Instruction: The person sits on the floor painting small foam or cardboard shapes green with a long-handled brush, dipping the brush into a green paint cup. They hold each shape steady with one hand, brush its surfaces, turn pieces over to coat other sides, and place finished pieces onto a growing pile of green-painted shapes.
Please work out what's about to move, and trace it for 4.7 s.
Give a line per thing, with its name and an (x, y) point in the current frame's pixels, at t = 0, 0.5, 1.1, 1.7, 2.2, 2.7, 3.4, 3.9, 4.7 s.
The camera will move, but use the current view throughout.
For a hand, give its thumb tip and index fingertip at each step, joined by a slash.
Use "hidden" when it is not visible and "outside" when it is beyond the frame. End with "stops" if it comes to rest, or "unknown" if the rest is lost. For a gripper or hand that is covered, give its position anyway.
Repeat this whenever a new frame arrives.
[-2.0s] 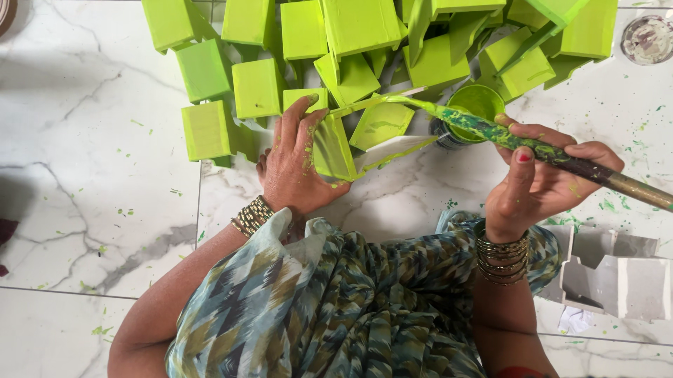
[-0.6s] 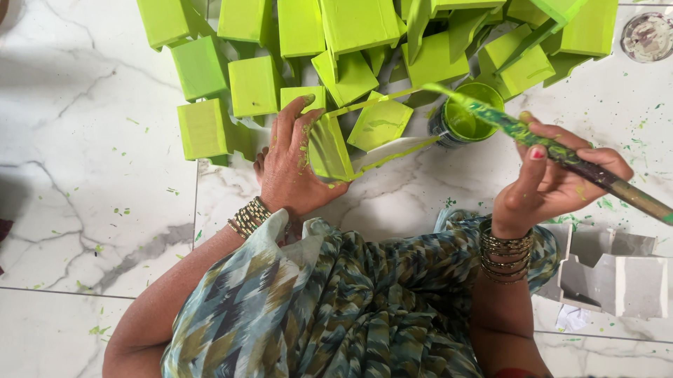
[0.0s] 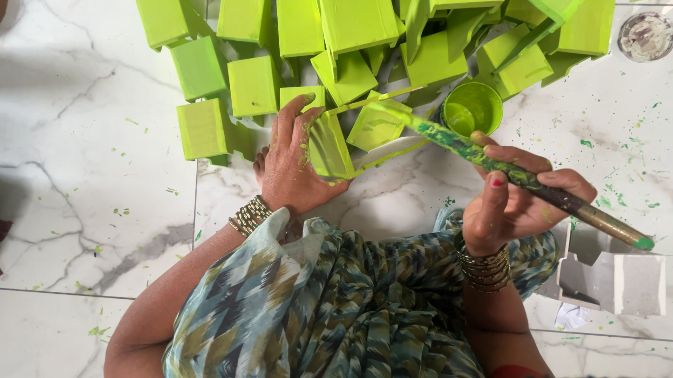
long-handled paintbrush: (507, 171) (548, 154) (488, 180) (486, 188) (518, 160) (585, 115) (629, 110) (606, 115) (553, 128)
green U-shaped foam holder with notched sides: (365, 133) (365, 133) (364, 136) (363, 136) (364, 134) (375, 139) (394, 131) (396, 106) (384, 67)
left hand: (348, 173)/(318, 107) (349, 171)/(319, 106) (352, 171)/(322, 107) (345, 173)/(321, 109) (346, 171)/(315, 107) (345, 174)/(310, 111) (352, 175)/(328, 93) (351, 160)/(316, 75) (336, 123)/(311, 78)
right hand: (504, 168)/(554, 170) (542, 144)/(585, 156) (478, 180)/(518, 182) (469, 184)/(502, 184) (507, 157)/(544, 160) (603, 127)/(670, 124) outside (645, 119)/(666, 105) (586, 116)/(588, 107)

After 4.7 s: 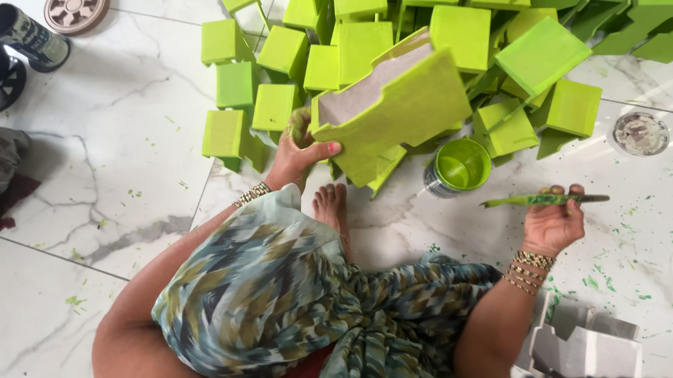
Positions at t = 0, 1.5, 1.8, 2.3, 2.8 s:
long-handled paintbrush: (546, 200) (557, 218) (512, 191) (505, 173) (515, 187)
green U-shaped foam holder with notched sides: (387, 110) (312, 178) (321, 190) (329, 174) (339, 156)
left hand: (335, 148)/(324, 109) (336, 156)/(363, 138) (327, 163)/(354, 144) (319, 153)/(349, 130) (311, 147)/(345, 120)
right hand: (577, 194)/(580, 185) (558, 220)/(586, 230) (501, 185)/(519, 184) (496, 172)/(505, 166) (511, 189)/(520, 182)

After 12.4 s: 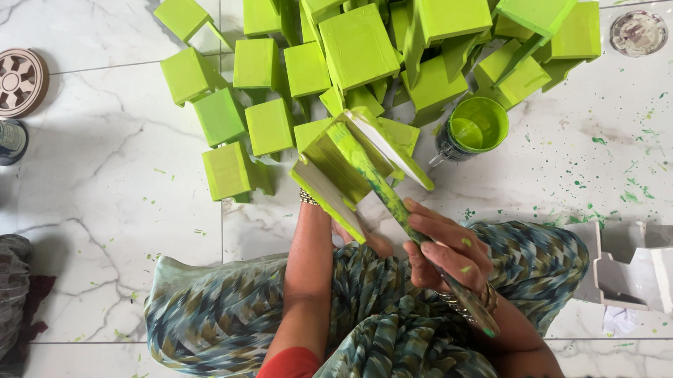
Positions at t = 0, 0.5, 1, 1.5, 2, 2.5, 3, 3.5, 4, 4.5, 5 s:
long-handled paintbrush: (412, 226) (460, 269) (414, 229) (473, 273) (402, 234) (465, 271) (404, 238) (469, 273) (432, 235) (465, 256) (427, 223)
green U-shaped foam holder with notched sides: hidden hidden hidden hidden hidden hidden hidden hidden hidden (383, 71) (389, 91)
right hand: (409, 243)/(433, 242) (461, 286)/(486, 284) (409, 241)/(434, 241) (471, 287)/(503, 287) (401, 249)/(423, 246) (462, 281)/(491, 285) (400, 249)/(421, 248) (463, 281)/(487, 283) (425, 243)/(444, 243) (458, 271)/(487, 277) (407, 219)/(428, 224)

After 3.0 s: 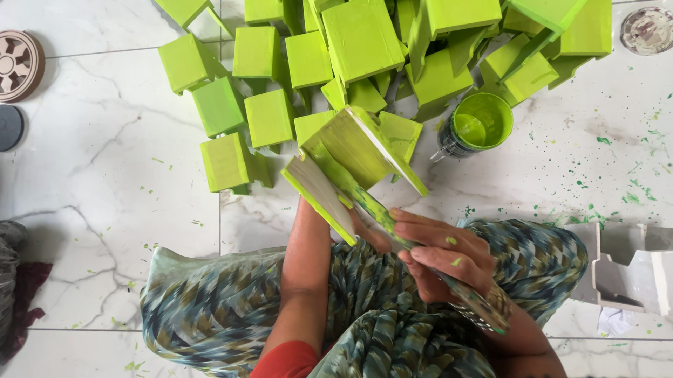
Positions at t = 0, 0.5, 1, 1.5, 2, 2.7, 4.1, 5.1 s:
long-handled paintbrush: (403, 235) (468, 272) (432, 233) (464, 255) (427, 220) (431, 249) (369, 229) (389, 231)
green U-shaped foam holder with notched sides: hidden hidden hidden (387, 64) (392, 84) (377, 74) (349, 93) (349, 84)
right hand: (399, 247)/(420, 246) (462, 280)/(485, 283) (424, 241)/(444, 242) (457, 269)/(485, 276) (407, 216)/(428, 222) (426, 261)/(441, 267) (370, 268)/(379, 270) (389, 271)/(403, 269)

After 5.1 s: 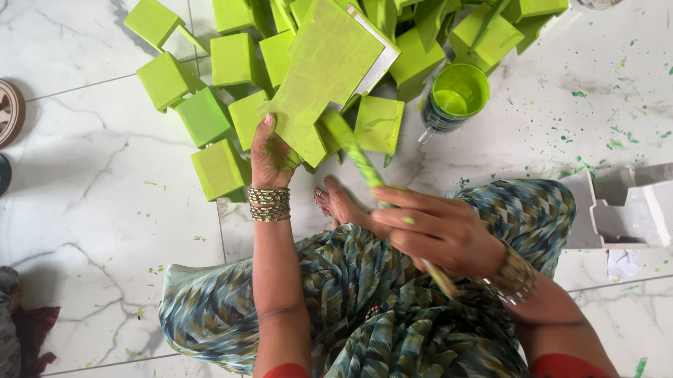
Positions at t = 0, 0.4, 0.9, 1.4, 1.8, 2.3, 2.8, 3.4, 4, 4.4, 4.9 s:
long-handled paintbrush: (389, 204) (358, 177) (395, 211) (371, 190) (409, 219) (390, 198) (384, 184) (437, 219) (403, 184) (453, 216) (449, 181)
green U-shaped foam holder with notched sides: (328, 78) (331, 84) (328, 81) (334, 83) (328, 80) (335, 82) (346, 87) (337, 76) (355, 81) (345, 75) (363, 81)
left hand: (267, 119)/(280, 104) (268, 123)/(283, 107) (269, 119)/(285, 105) (272, 120)/(286, 108) (269, 118)/(284, 103) (276, 120)/(288, 105) (282, 121)/(293, 108) (276, 115)/(289, 101) (295, 118)/(309, 105) (283, 114)/(296, 99) (302, 115)/(316, 102)
right hand: (395, 243)/(409, 238) (350, 218)/(350, 206) (400, 255)/(412, 248) (371, 220)/(381, 223) (419, 253)/(429, 258) (392, 236)/(403, 232) (384, 195)/(390, 205) (447, 242)/(450, 251) (402, 195)/(404, 204) (454, 228)/(456, 239) (440, 186)/(471, 190)

